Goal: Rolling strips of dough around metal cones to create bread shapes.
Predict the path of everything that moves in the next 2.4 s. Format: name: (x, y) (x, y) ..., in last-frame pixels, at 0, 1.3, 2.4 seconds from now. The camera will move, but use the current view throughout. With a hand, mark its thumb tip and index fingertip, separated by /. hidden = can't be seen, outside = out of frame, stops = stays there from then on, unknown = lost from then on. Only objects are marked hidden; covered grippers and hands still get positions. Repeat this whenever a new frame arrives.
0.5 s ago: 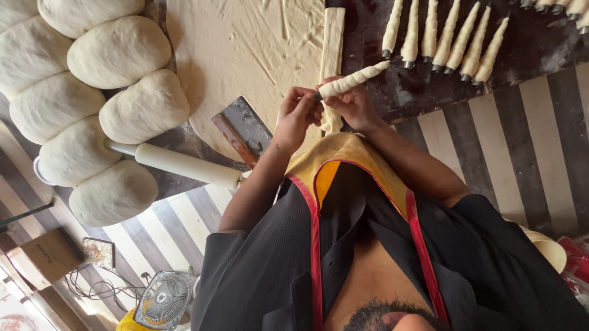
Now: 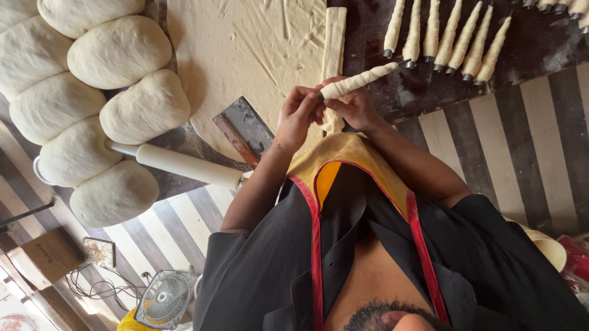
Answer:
dough-wrapped metal cone: (357, 81) (347, 75) (334, 58)
left hand: (314, 96)/(317, 91) (325, 104)/(311, 84) (334, 82)/(323, 62)

